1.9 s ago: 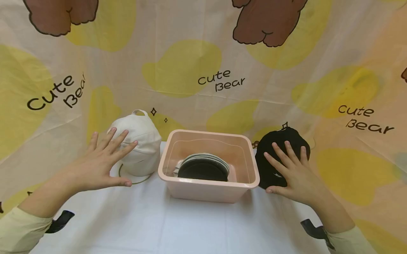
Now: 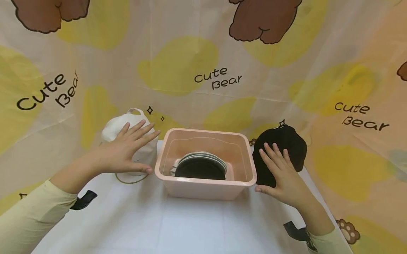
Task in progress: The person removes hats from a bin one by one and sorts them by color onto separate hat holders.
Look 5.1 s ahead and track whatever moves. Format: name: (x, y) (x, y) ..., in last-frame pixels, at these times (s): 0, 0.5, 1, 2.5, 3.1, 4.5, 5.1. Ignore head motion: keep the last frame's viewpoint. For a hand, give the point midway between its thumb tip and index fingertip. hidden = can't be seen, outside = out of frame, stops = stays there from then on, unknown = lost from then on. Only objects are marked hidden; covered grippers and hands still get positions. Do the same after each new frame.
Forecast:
white COLORADO baseball cap: (202, 152) (202, 152) (202, 152) (203, 153) (202, 151) (202, 148) (202, 140)
left hand: (153, 151) (163, 142) (178, 138) (195, 154) (191, 152) (195, 136) (193, 121)
right hand: (255, 170) (252, 171) (248, 171) (246, 171) stops

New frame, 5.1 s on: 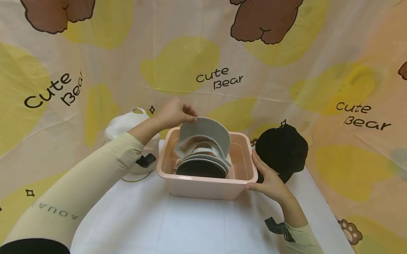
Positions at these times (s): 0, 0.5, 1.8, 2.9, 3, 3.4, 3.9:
white COLORADO baseball cap: (203, 139) (204, 132) (192, 104) (157, 93) (153, 94) (145, 95) (137, 105)
left hand: (194, 120) (189, 106) (156, 77) (115, 78) (112, 81) (102, 93) (92, 113)

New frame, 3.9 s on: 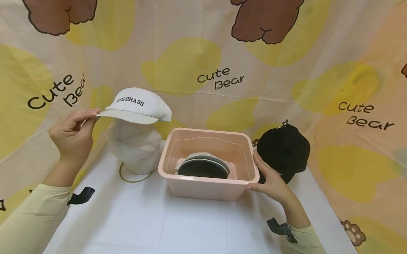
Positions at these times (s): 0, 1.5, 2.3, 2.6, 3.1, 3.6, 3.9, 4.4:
white COLORADO baseball cap: (138, 106) (131, 133) (130, 132) (129, 131) (132, 140) (133, 143) (133, 143) (130, 141)
left hand: (94, 113) (90, 152) (84, 147) (81, 150) (95, 168) (99, 174) (99, 175) (103, 171)

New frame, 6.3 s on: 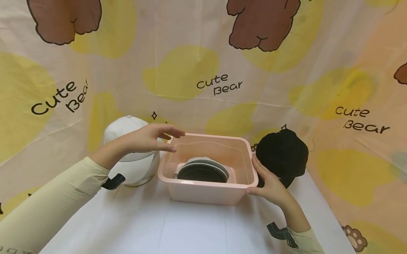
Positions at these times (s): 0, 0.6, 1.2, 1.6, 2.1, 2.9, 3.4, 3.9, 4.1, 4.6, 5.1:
white COLORADO baseball cap: (203, 162) (203, 162) (203, 162) (203, 162) (205, 160) (203, 156) (201, 155) (201, 151) (201, 149) (201, 142) (199, 135)
left hand: (178, 142) (195, 146) (202, 153) (203, 160) (203, 159) (198, 151) (197, 145) (196, 138) (194, 136) (189, 129) (181, 122)

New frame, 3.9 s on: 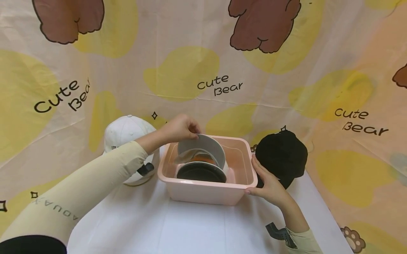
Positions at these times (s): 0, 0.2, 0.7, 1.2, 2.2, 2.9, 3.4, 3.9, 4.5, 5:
white COLORADO baseball cap: (202, 150) (201, 148) (201, 141) (199, 135) (194, 115) (185, 108) (179, 102) (174, 97) (167, 90) (165, 88)
left hand: (196, 138) (195, 136) (190, 128) (182, 121) (163, 111) (154, 104) (149, 100) (144, 98) (136, 92) (132, 90)

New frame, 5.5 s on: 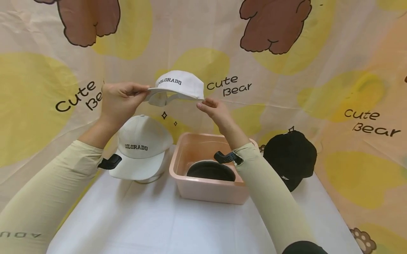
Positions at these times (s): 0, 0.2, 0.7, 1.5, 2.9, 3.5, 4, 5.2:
white COLORADO baseball cap: (176, 87) (176, 86) (177, 88) (169, 86) (144, 120) (139, 125) (138, 129) (139, 143)
left hand: (146, 89) (146, 89) (148, 91) (136, 94) (116, 138) (112, 148) (112, 154) (117, 174)
right hand: (198, 101) (189, 105) (180, 100) (184, 101) (171, 113) (168, 121) (167, 118) (165, 129)

